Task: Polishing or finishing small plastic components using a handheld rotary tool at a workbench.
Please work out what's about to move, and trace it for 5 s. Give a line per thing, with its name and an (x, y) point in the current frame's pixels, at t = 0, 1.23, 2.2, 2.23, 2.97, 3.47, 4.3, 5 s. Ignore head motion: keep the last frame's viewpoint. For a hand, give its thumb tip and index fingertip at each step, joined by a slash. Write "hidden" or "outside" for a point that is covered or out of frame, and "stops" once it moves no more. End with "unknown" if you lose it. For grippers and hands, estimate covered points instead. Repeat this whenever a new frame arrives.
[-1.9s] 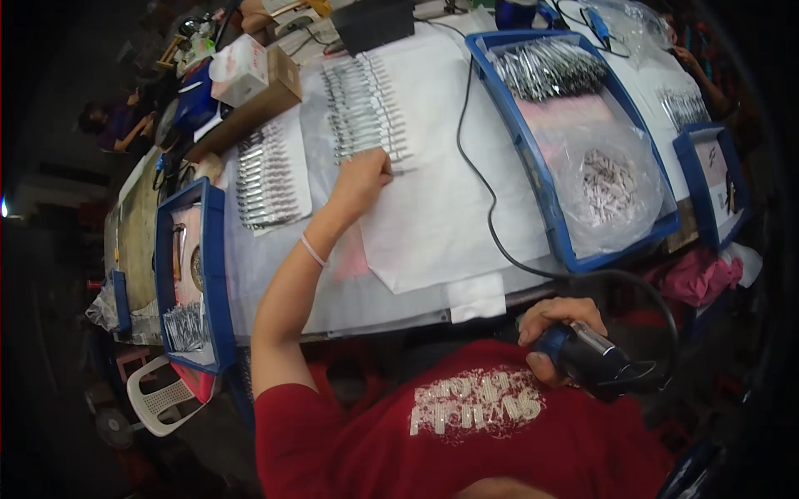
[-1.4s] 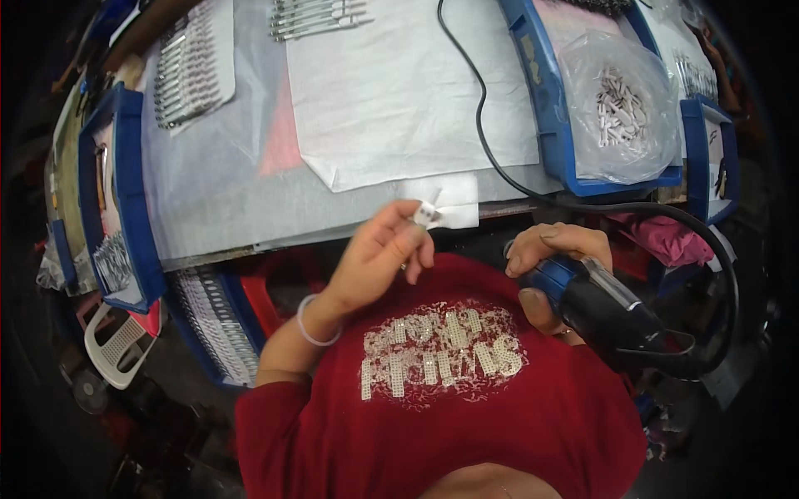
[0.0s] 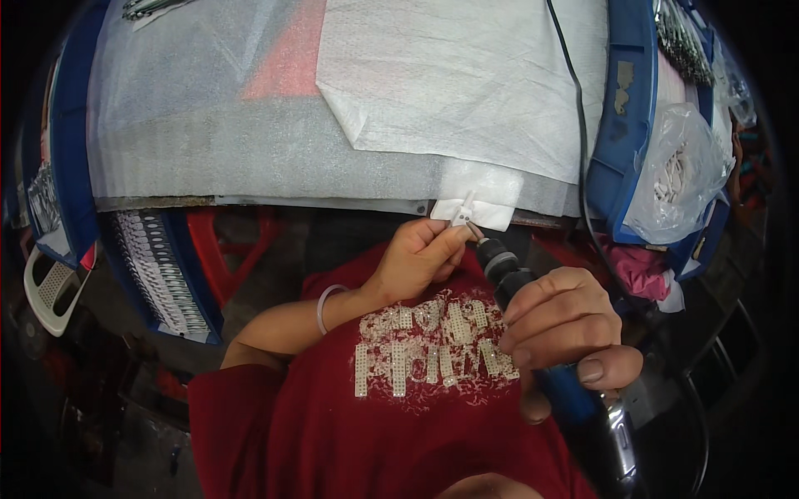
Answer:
blue and black rotary tool: (564, 380) (533, 376) (550, 381) (548, 379) (548, 364) (541, 380) (547, 383) (551, 370)
left hand: (461, 230)/(477, 240) (463, 232)/(463, 256) (464, 230)/(476, 244) (465, 230)/(477, 244) (461, 231)/(470, 247) (464, 228)/(462, 255) (465, 228)/(472, 249) (462, 230)/(474, 243)
right hand: (515, 422)/(590, 368) (468, 383)/(519, 355) (490, 403)/(554, 360) (489, 400)/(551, 361) (489, 394)/(548, 339) (491, 407)/(550, 360) (510, 397)/(547, 360) (497, 407)/(555, 350)

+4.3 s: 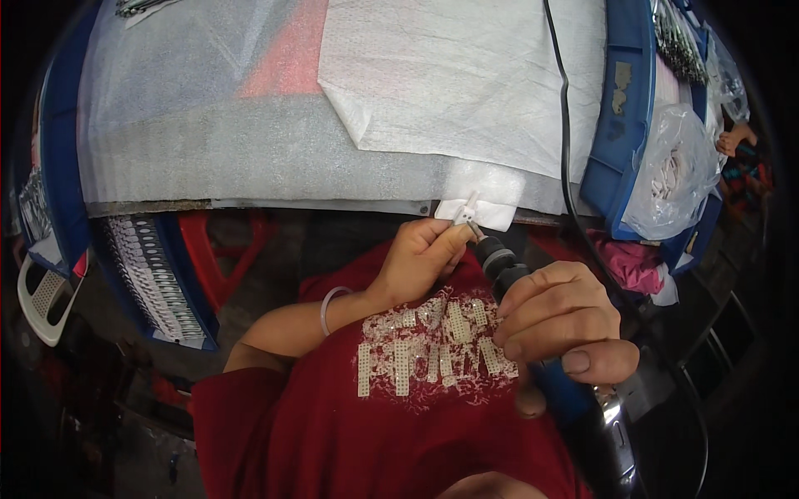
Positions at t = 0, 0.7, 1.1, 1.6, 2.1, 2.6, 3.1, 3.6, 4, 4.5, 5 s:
blue and black rotary tool: (559, 378) (562, 365) (559, 369) (639, 368) (636, 355) (634, 335) (623, 336) (609, 367) (607, 374) (608, 374) (565, 296)
silver pen-shaped part with white tip: (463, 217) (457, 217) (456, 217) (454, 243) hidden hidden hidden hidden hidden hidden hidden
silver pen-shaped part with white tip: hidden hidden hidden hidden outside outside outside outside outside (448, 231) (451, 230)
left hand: (465, 227)/(472, 247) (462, 229)/(474, 242) (463, 227)/(470, 247) (442, 247)/(466, 247) unknown
right hand: (523, 393)/(558, 355) (509, 404)/(566, 346) (503, 397)/(561, 339) (602, 395)/(672, 327) (573, 352)/(649, 301) (553, 321)/(643, 265) (549, 321)/(628, 275) (547, 355)/(613, 314) (550, 360)/(615, 333) (542, 363)/(612, 324) (505, 287)/(541, 246)

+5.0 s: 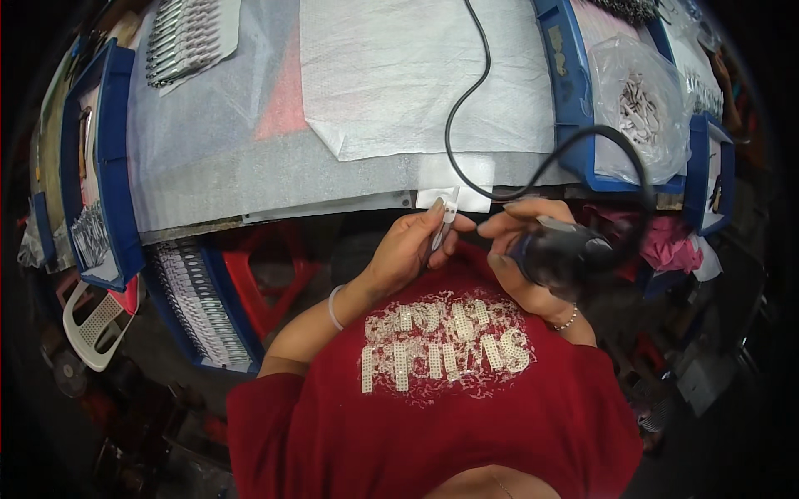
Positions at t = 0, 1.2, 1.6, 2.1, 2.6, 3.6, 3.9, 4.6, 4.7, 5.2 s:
blue and black rotary tool: (549, 254) (538, 310) (515, 305) (509, 300) (501, 305) (517, 296) (511, 297) (507, 300) (506, 301) (494, 297)
silver pen-shaped part with white tip: (443, 223) (453, 211) (454, 211) (457, 212) (460, 215) (454, 212) stops
left hand: (437, 203)/(467, 228) (457, 219)/(474, 226) (456, 222)/(474, 227) (457, 223)/(475, 228) (459, 224)/(470, 243) (459, 220)/(473, 230) (457, 221)/(472, 230) (459, 220)/(465, 244) stops
right hand: (486, 257)/(508, 209) (502, 362)/(551, 279) (478, 358)/(514, 276) (463, 335)/(509, 280) (445, 327)/(477, 284) (474, 331)/(524, 271) (466, 346)/(508, 271) (463, 340)/(503, 269) (463, 345)/(500, 269) (455, 344)/(490, 266)

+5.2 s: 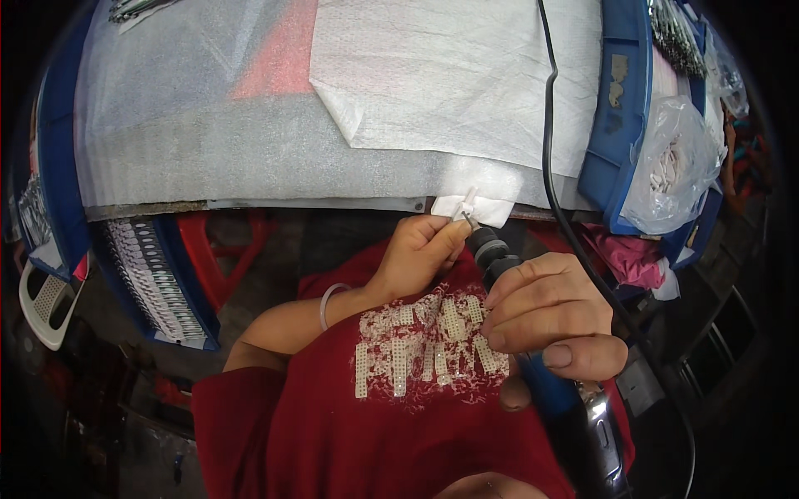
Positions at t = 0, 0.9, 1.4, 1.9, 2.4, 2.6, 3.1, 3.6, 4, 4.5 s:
blue and black rotary tool: (549, 377) (569, 377) (564, 371) (617, 390) (626, 364) (623, 360) (614, 334) (603, 329) (638, 364) (621, 373)
silver pen-shaped part with white tip: (462, 212) (463, 212) (463, 213) (465, 209) (345, 154) outside hidden hidden hidden hidden
left hand: (465, 223)/(462, 252) (467, 223)/(475, 242) (469, 222)/(472, 247) (468, 221)/(480, 236) (334, 177)/(355, 123) outside unknown
right hand: (493, 407)/(560, 354) (511, 409)/(587, 348) (507, 406)/(573, 347) (569, 415)/(653, 349) (568, 361)/(641, 304) (555, 349)/(631, 307) (540, 308)/(623, 267) (538, 306)/(608, 260) (582, 349)/(654, 301) (577, 354)/(634, 314)

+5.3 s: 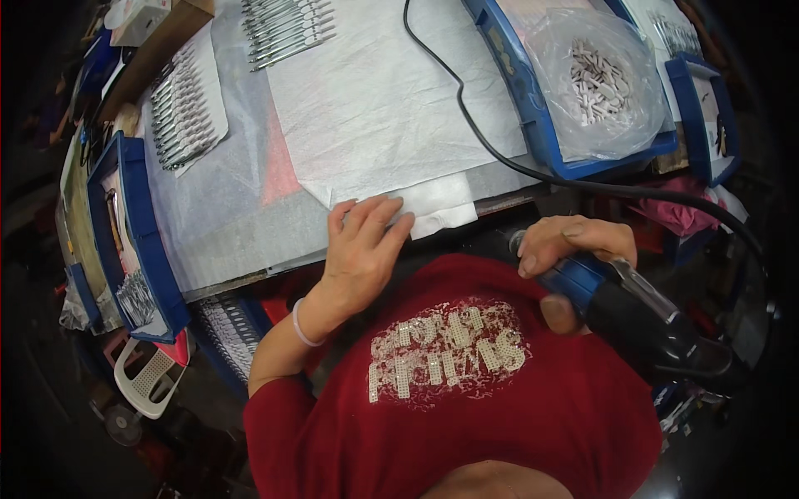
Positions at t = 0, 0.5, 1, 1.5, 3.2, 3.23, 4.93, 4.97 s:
blue and black rotary tool: (604, 303) (609, 258) (602, 260) (595, 290) (539, 255) (530, 264) (444, 314) (446, 315)
silver pen-shaped part with white tip: (293, 52) (293, 52) (308, 48) (312, 60) (451, 232) stops
left hand: (394, 237)/(406, 217) (299, 92)/(303, 74) (308, 52)/(302, 46) (307, 81)/(304, 73) (450, 240)/(469, 246) (451, 241)/(469, 247) (457, 244)/(462, 267) (456, 243)/(461, 267)
right hand: (538, 303)/(577, 228) (544, 288)/(589, 194) (530, 273)/(562, 188) (526, 289)/(555, 219) (484, 270)/(497, 189) (489, 284)/(505, 190) (417, 350)/(436, 289) (419, 351)/(436, 289)

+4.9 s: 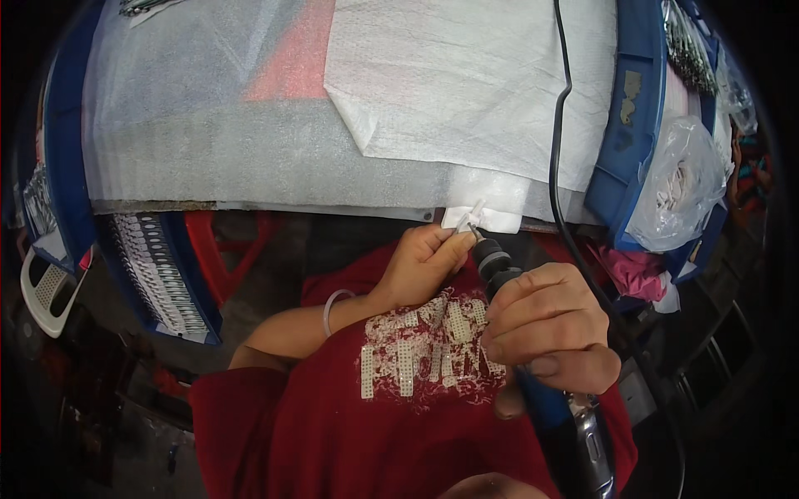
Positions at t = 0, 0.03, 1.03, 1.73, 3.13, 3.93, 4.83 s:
blue and black rotary tool: (547, 393) (549, 394) (553, 395) (563, 390) (562, 384) (569, 382) (628, 364)
silver pen-shaped part with white tip: (466, 223) (466, 224) (466, 223) (468, 222) (464, 222) (470, 225) (445, 260)
left hand: (469, 237)/(463, 263) (469, 236)/(463, 263) (468, 236)/(479, 248) (470, 235)/(480, 250) (468, 233)/(478, 247) (473, 237)/(483, 249) (432, 272)/(461, 250)
right hand: (487, 413)/(549, 366) (489, 414)/(551, 366) (495, 417)/(557, 365) (528, 393)/(562, 366) (515, 407)/(565, 360) (511, 402)/(554, 355) (573, 369)/(647, 326)

